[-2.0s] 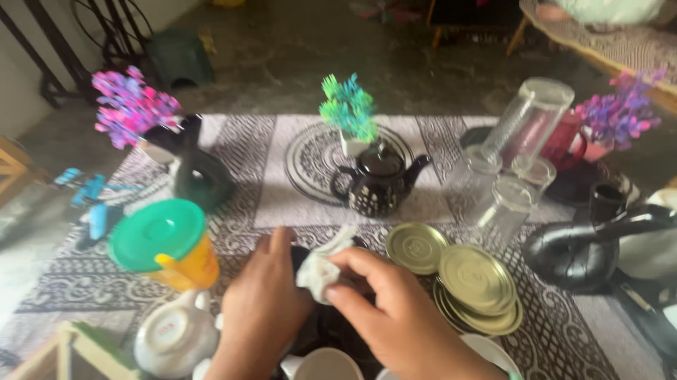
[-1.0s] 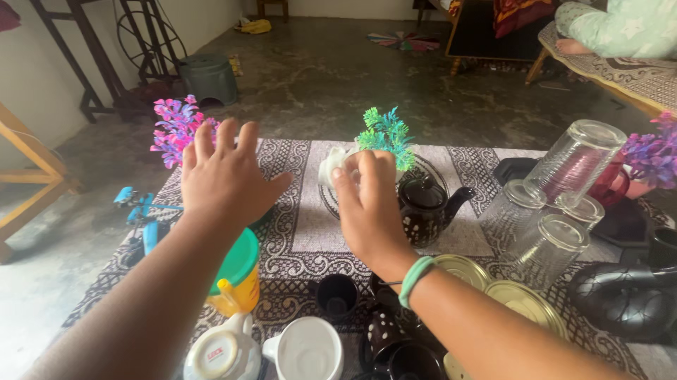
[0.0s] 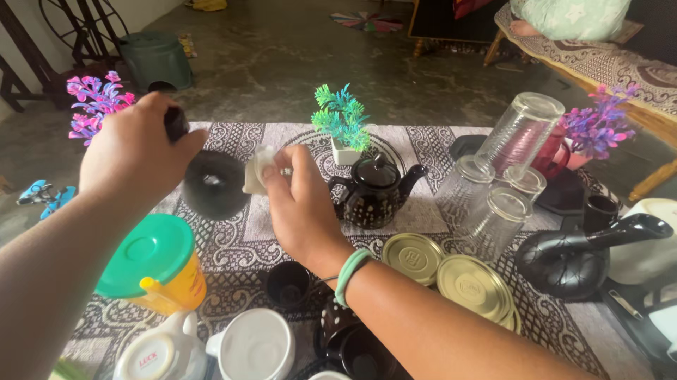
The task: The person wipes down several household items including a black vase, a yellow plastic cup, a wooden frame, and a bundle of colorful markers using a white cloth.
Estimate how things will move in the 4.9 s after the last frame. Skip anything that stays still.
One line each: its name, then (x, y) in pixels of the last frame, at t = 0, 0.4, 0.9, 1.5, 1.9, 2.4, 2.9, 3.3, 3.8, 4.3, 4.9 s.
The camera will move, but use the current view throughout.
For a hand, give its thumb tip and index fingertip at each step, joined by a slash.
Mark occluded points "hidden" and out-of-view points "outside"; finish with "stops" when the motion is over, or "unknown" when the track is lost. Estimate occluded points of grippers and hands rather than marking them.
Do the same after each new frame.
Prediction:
black double-necked ceramic vase: (206, 172) (278, 161) (283, 208) (323, 223) (306, 228) (292, 247) (280, 265) stops
white cloth: (259, 169) (257, 128) (302, 169) (363, 193) (363, 198) (309, 228) (310, 219) (310, 242) (323, 238) (319, 243) (309, 249)
left hand: (208, 133)/(171, 115) (234, 98)/(205, 128) (238, 137)/(228, 164) (267, 155)/(242, 145) (322, 197)/(283, 201) (269, 207)/(288, 205) (256, 214)/(276, 218) (253, 220)/(285, 214) stops
right hand: (266, 167)/(275, 167) (231, 187)/(239, 133) (324, 158)/(310, 183) (374, 187)/(333, 204) (373, 196)/(347, 200) (315, 215)/(284, 207) (300, 231)/(309, 231) (279, 251)/(310, 256) (290, 240)/(299, 234) (286, 249)/(291, 238) (270, 257)/(307, 257)

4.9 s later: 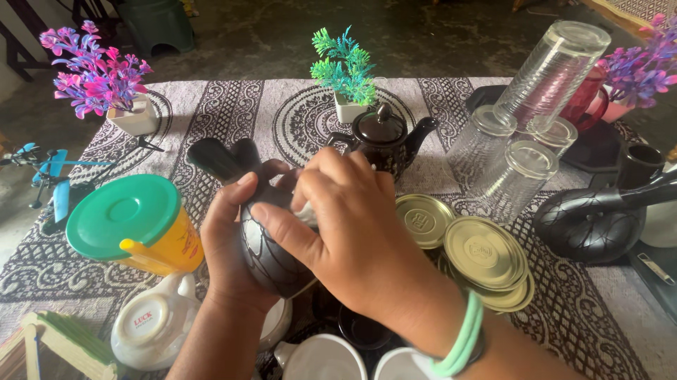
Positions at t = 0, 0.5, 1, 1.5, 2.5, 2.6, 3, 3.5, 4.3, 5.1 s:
black double-necked ceramic vase: (270, 227) (243, 211) (259, 216) (274, 190) (300, 204) (300, 204) (298, 200) (296, 199) (281, 195) (284, 209)
white cloth: (307, 211) (245, 222) (293, 177) hidden hidden hidden (307, 163) (346, 166) (294, 193) (294, 179)
left hand: (244, 181)/(279, 171) (225, 175)/(259, 173) (215, 172)/(252, 164) (246, 169)/(288, 167) (274, 171)/(288, 170) (280, 170)/(290, 166) (285, 174)/(295, 164) (254, 175)/(290, 171) (244, 159)/(307, 165) (263, 166)/(314, 170)
right hand: (261, 220)/(306, 220) (229, 248)/(244, 212) (284, 194)/(279, 185) (256, 240)/(284, 148) (343, 149)/(309, 164) (329, 158)/(315, 165) (312, 170)/(302, 150) (300, 207)/(303, 163) (266, 232)/(269, 168) (281, 197)/(298, 143)

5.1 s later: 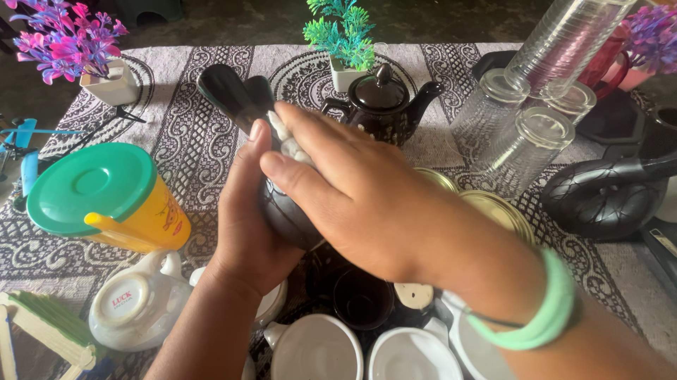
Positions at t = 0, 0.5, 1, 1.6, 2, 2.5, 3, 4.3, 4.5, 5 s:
black double-necked ceramic vase: (277, 179) (279, 179) (278, 182) (273, 175) (268, 177) (278, 174) (273, 174) (311, 165) (291, 162) (315, 165)
white cloth: (288, 142) (281, 135) (290, 140) (344, 158) (259, 127) (330, 141) (322, 131) (352, 108) (284, 116) (329, 126)
left hand: (252, 131)/(308, 137) (245, 124)/(313, 130) (243, 133)/(313, 139) (229, 132)/(300, 146) (232, 141)/(287, 134) (236, 128)/(303, 136) (216, 130)/(289, 118) (286, 133)/(326, 142) (274, 132)/(323, 134) (289, 134)/(334, 142)
right hand: (274, 159)/(290, 104) (307, 150)/(293, 130) (303, 150)/(293, 138) (342, 139)/(336, 162) (245, 172)/(258, 177) (308, 142)/(319, 147) (285, 144)/(272, 137) (309, 100)/(307, 138) (279, 155)/(312, 171) (320, 94)/(298, 138)

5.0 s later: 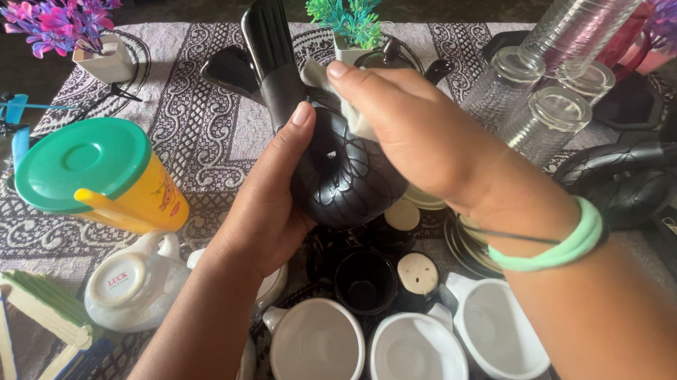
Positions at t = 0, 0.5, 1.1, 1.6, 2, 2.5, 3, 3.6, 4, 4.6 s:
black double-necked ceramic vase: (326, 146) (312, 145) (302, 136) (298, 155) (285, 161) (281, 165) (282, 169) (284, 171) (288, 166) (281, 167)
white cloth: (344, 100) (332, 88) (318, 91) (330, 102) (309, 120) (294, 125) (331, 133) (343, 162) (336, 130) hidden
left hand: (299, 110)/(345, 122) (235, 92)/(335, 96) (282, 111)/(322, 94) (281, 115)/(317, 103) (218, 88)/(309, 104) (206, 90)/(296, 104) (216, 87)/(314, 97) (225, 88)/(315, 105) (226, 82)/(319, 105) (220, 87)/(317, 104)
right hand: (335, 63)/(309, 114) (292, 126)/(305, 122) (296, 111)/(291, 93) (315, 114)/(285, 100) (312, 108)/(279, 114) (316, 126)/(292, 128) (305, 135)/(284, 117) (343, 140)/(309, 165) (321, 141)/(292, 123) (312, 155)/(303, 163)

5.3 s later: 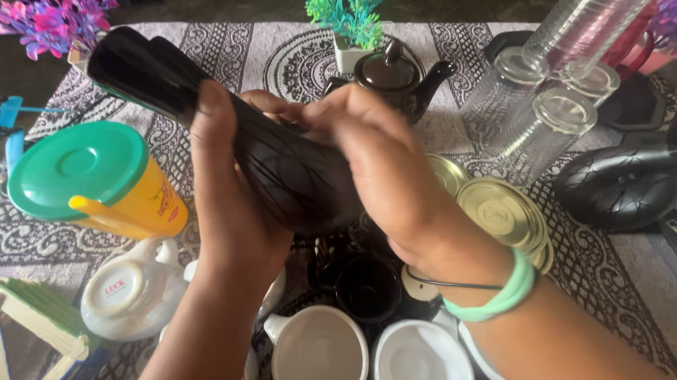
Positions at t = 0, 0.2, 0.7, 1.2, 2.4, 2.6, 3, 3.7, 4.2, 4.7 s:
black double-necked ceramic vase: (270, 156) (266, 156) (260, 143) (302, 112) (321, 147) (314, 146) (301, 147) (300, 144) (310, 160) (290, 178)
white cloth: hidden hidden (319, 97) hidden outside outside outside outside outside (356, 73)
left hand: (200, 93)/(273, 109) (230, 102)/(261, 96) (207, 84)/(229, 80) (307, 82)/(292, 80) (372, 153)/(338, 112) (348, 141)/(318, 109) (352, 143)/(309, 126) (326, 153)/(293, 106) (364, 171)/(310, 148) (291, 207)/(270, 156)
right hand: (317, 103)/(307, 124) (309, 119)/(288, 121) (332, 120)/(325, 120) (353, 65)/(299, 103) outside (286, 22)/outside (299, 37)/(300, 7) outside (303, 22)/(333, 61) (329, 186)/(352, 147)

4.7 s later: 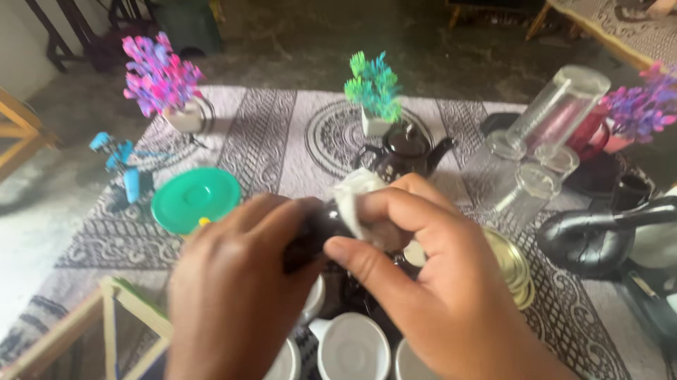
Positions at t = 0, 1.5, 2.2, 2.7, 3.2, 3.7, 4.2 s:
black double-necked ceramic vase: (315, 241) (266, 274) (271, 270) (267, 263) (302, 286) (291, 273) (271, 293)
white cloth: (358, 195) (316, 258) (313, 327) (307, 307) (341, 300) (329, 296) (288, 241)
left hand: (314, 258)/(305, 227) (276, 283)/(268, 261) (271, 272)/(270, 254) (276, 268)/(273, 239) (336, 310)/(333, 249) (318, 285)/(289, 248) (261, 234)/(275, 228)
right hand: (339, 254)/(353, 231) (317, 290)/(309, 269) (306, 294)/(297, 292) (308, 257)/(305, 252) (335, 248)/(316, 235) (339, 236)/(312, 215) (308, 275)/(292, 233)

